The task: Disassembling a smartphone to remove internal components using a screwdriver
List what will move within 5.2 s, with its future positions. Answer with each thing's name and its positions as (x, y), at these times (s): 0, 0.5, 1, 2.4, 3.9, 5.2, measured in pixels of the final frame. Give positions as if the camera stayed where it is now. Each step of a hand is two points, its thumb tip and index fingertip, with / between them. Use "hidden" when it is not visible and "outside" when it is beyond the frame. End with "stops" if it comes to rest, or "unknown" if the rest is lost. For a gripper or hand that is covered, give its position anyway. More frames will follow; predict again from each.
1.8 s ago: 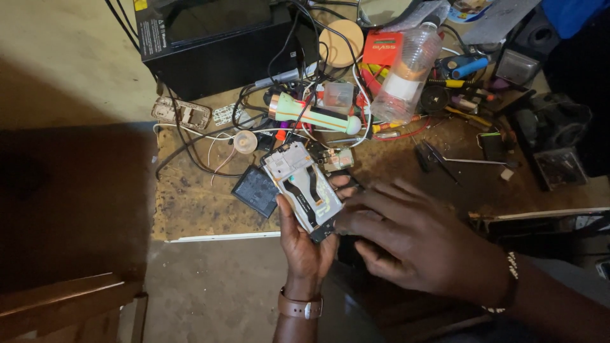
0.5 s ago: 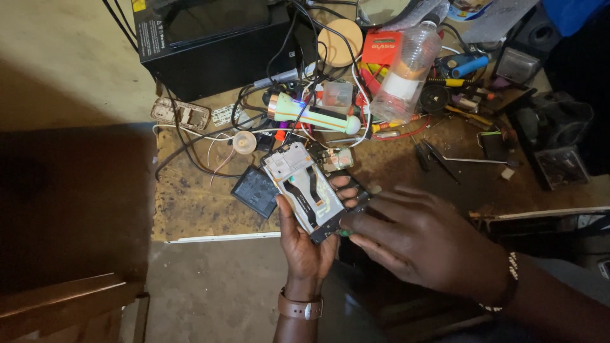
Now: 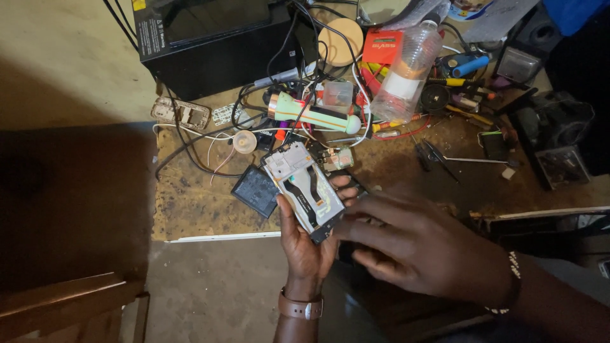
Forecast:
green screwdriver: (349, 232) (350, 232) (352, 231) (370, 219) hidden hidden
left hand: (278, 199)/(334, 177) (278, 199)/(328, 174) (277, 200)/(323, 171) (280, 198)/(330, 165) (281, 196)/(334, 176) (281, 197)/(334, 178)
right hand: (351, 255)/(335, 236) (349, 253)/(346, 226) (352, 242)/(336, 222) (372, 226)/(355, 208) (361, 241)/(340, 227) (360, 233)/(339, 222)

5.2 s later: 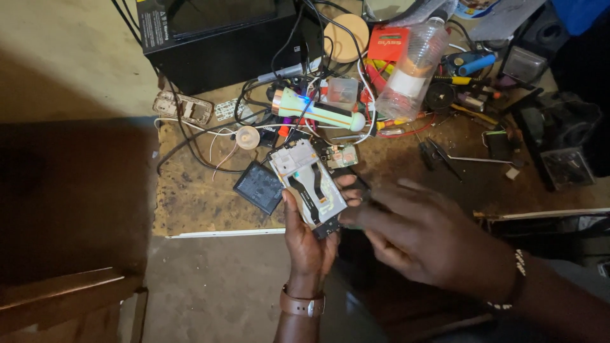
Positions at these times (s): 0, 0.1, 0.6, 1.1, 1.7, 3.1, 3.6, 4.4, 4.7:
green screwdriver: hidden hidden (359, 228) (355, 225) (357, 227) (360, 226) (355, 227) (359, 224) (399, 187)
left hand: (285, 194)/(338, 176) (284, 194)/(337, 174) (286, 194)/(339, 176) (284, 195)/(332, 170) (284, 195)/(335, 173) (284, 195)/(336, 175) (285, 196)/(335, 173) (282, 195)/(330, 173) (280, 193)/(325, 171)
right hand: (365, 231)/(344, 220) (370, 239)/(342, 227) (358, 243)/(360, 226) (365, 232)/(350, 217) (358, 245)/(355, 225) (362, 242)/(351, 224) (364, 235)/(357, 222) (369, 236)/(351, 214) (405, 194)/(392, 174)

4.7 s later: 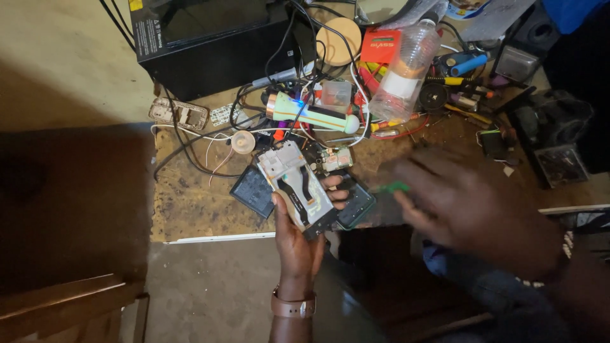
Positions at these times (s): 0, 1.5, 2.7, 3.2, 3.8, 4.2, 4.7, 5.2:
green screwdriver: (392, 188) (368, 214) (351, 223) (353, 218) (359, 219) (366, 214) (357, 218) (366, 213)
left hand: (275, 197)/(320, 173) (268, 198)/(317, 167) (282, 200)/(325, 172) (278, 200)/(322, 172) (277, 200)/(321, 171) (278, 201)/(327, 177) (278, 200)/(321, 171) (279, 201)/(301, 169)
right hand: (397, 195)/(384, 175) (369, 221)/(347, 206) (367, 232)/(348, 216) (365, 222)/(354, 204) (368, 230)/(355, 213) (368, 234)/(355, 207) (365, 226)/(354, 205) (380, 220)/(352, 203)

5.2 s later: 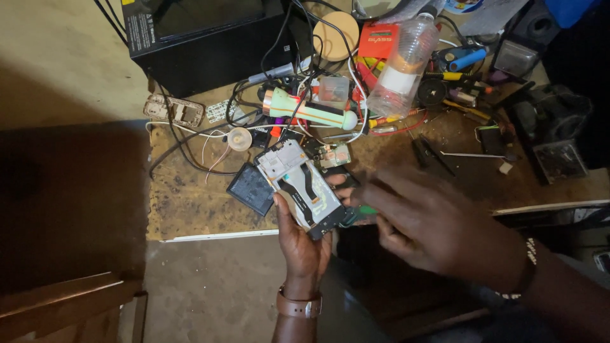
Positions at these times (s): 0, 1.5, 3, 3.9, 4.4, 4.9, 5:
opened smartphone: (301, 189) (301, 188) (314, 187) (308, 187) stops
green screwdriver: (365, 211) (365, 212) hidden (340, 235) hidden hidden hidden
left hand: (277, 199)/(300, 166) (276, 197)/(322, 170) (283, 193)/(320, 166) (263, 195)/(335, 168) (269, 195)/(335, 169) (283, 194)/(333, 170) (285, 195)/(334, 174)
right hand: (379, 217)/(351, 201) (381, 221)/(346, 200) (376, 207)/(361, 188) (344, 238)/(334, 228) (349, 244)/(336, 231) (346, 257)/(345, 240) (346, 257)/(344, 244)

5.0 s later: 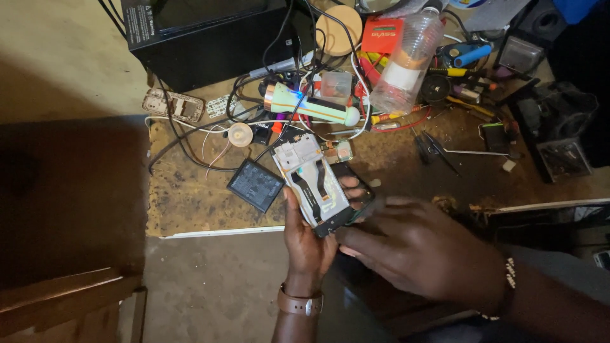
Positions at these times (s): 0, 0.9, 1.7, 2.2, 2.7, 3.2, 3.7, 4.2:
right hand: (348, 254)/(346, 241) (354, 248)/(332, 242) (349, 249)/(342, 233) (352, 247)/(337, 236) (353, 248)/(341, 242) (346, 247)/(355, 237) (364, 247)/(329, 237) (345, 250)/(358, 239)

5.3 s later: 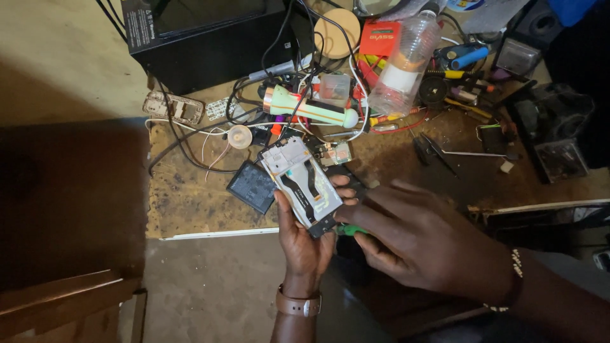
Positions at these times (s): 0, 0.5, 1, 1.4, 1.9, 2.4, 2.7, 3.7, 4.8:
green screwdriver: (350, 230) (349, 229) (364, 218) (393, 175) (385, 177) (421, 146) (408, 135) stops
black tweezers: (438, 154) (438, 154) (438, 154) (438, 154) (438, 154) (438, 154) (438, 154) (438, 154) (358, 205)
left hand: (277, 196)/(329, 173) (277, 195)/(327, 172) (276, 195)/(315, 165) (259, 196)/(319, 162) (266, 192)/(324, 163) (261, 198)/(318, 167) (266, 199)/(327, 174) (272, 198)/(321, 169) (269, 195)/(312, 164)
right hand: (355, 237)/(338, 220) (355, 237)/(337, 220) (367, 226)/(350, 203) (392, 188)/(382, 159) (387, 187)/(378, 171) (434, 154)/(415, 137) (416, 136)/(411, 127) (443, 138)/(433, 106) (371, 223)/(361, 214)

